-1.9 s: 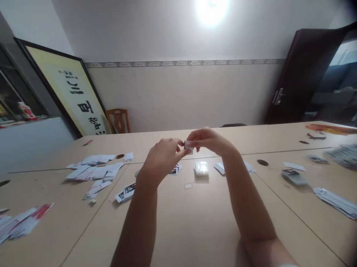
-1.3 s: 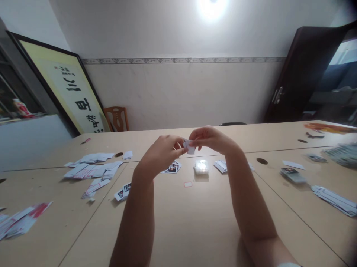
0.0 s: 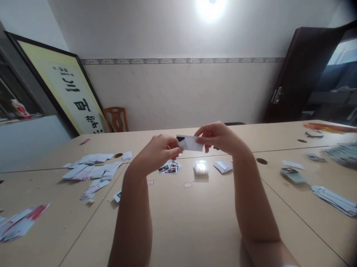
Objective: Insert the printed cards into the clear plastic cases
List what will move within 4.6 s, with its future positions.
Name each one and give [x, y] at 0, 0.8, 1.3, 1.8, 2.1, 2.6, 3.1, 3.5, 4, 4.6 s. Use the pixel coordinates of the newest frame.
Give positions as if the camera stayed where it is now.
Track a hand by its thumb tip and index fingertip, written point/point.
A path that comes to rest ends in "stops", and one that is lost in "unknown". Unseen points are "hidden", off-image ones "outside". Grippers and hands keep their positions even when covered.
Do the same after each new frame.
dark printed sticker card: [181, 141] [182, 144] [181, 144] [181, 145] [180, 147] [181, 148] [181, 147] [182, 149] [180, 147] [179, 143]
white backing paper: [192, 143] [196, 143] [199, 142] [202, 143] [204, 144] [204, 145] [204, 145] [202, 150] [199, 151] [198, 148]
left hand: [184, 150]/[180, 156] [181, 150]/[178, 157] [180, 151]/[175, 158] [178, 152]/[173, 159] [177, 152]/[171, 159] [177, 153]/[170, 160] [175, 151]/[170, 158] [180, 153]/[175, 160] [178, 153]/[172, 159] [176, 149]/[171, 155]
right hand: [195, 141]/[193, 143] [201, 141]/[198, 142] [205, 141]/[202, 141] [209, 141]/[205, 141] [210, 141]/[206, 141] [211, 142]/[207, 142] [209, 144]/[211, 145] [196, 147]/[197, 147] [192, 140]/[194, 145] [194, 138]/[195, 141]

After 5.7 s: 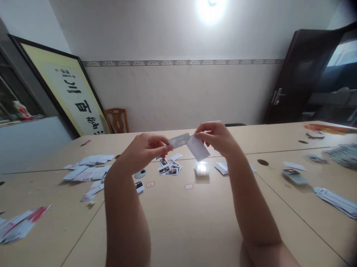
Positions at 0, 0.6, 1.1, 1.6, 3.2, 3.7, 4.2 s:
dark printed sticker card: [178, 141] [178, 140] [170, 141] [172, 140] [181, 157] [183, 151] [189, 148]
white backing paper: [198, 148] [198, 148] [201, 144] [240, 135] hidden hidden hidden
left hand: [175, 149]/[171, 154] [174, 149]/[170, 153] [172, 148]/[167, 153] [176, 145]/[172, 146] [181, 160]/[178, 157] [186, 156]/[184, 154] [196, 157]/[187, 150]
right hand: [196, 136]/[196, 139] [197, 136]/[197, 140] [201, 133]/[201, 137] [241, 125]/[239, 126] unknown

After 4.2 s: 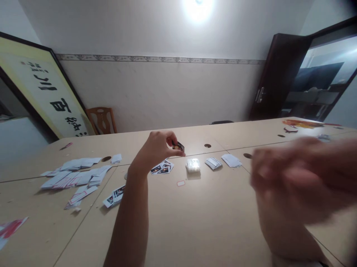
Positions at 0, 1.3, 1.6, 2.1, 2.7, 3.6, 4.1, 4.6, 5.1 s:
dark printed sticker card: [178, 146] [200, 123] [218, 117] [223, 113] [225, 111] [219, 116] [209, 117] [218, 122] [210, 120]
clear plastic case: [193, 163] [193, 163] [193, 163] [195, 163] [192, 150] [194, 136] [210, 145] [213, 141] [202, 138]
left hand: [185, 154]/[177, 149] [200, 152]/[202, 139] [197, 155]/[197, 150] [197, 165]/[196, 159] [196, 158]/[194, 145] [197, 137]/[194, 123] [209, 142]/[204, 135] [210, 146]/[214, 143] [199, 143]/[201, 145]

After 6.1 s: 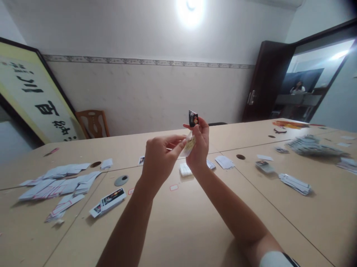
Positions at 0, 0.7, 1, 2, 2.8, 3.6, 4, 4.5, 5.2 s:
dark printed sticker card: [193, 119] [195, 118] [201, 117] [206, 122] [209, 117] [192, 136] [190, 134] [190, 139] [191, 140]
left hand: [187, 141]/[190, 138] [186, 138]/[190, 134] [196, 144]/[199, 141] [194, 149]/[196, 152] [197, 147]/[191, 139] [190, 142]/[187, 126] [194, 144]/[184, 130] [183, 134]/[182, 133] [181, 133]/[182, 134]
right hand: [195, 125]/[197, 119] [206, 126]/[198, 118] [211, 127]/[205, 119] [207, 127]/[210, 124] [212, 121]/[215, 119] [188, 131]/[191, 133] [185, 131]/[190, 133] [187, 133]/[190, 136] [188, 134]/[191, 138]

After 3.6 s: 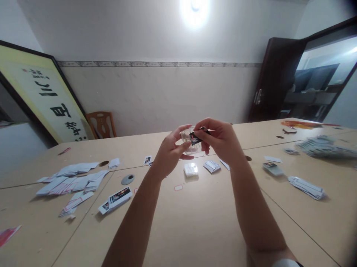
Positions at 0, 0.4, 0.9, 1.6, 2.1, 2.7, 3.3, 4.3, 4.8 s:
left hand: [196, 142]/[192, 126] [199, 145]/[189, 131] [189, 135]/[188, 134] [187, 134]/[188, 134] [190, 137]/[189, 133] [190, 135]/[190, 133] [189, 136]/[188, 134] [188, 134]/[186, 136] [184, 130]/[186, 134]

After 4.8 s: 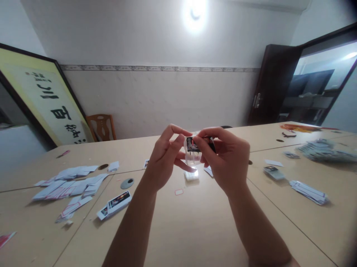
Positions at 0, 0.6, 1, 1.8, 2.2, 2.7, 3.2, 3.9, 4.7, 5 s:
left hand: [187, 135]/[188, 138] [195, 142]/[189, 139] [188, 138]/[189, 138] [192, 142]/[191, 140] [193, 141]/[190, 140] [193, 142]/[190, 140] [191, 139]/[188, 141] [190, 137]/[184, 142] stops

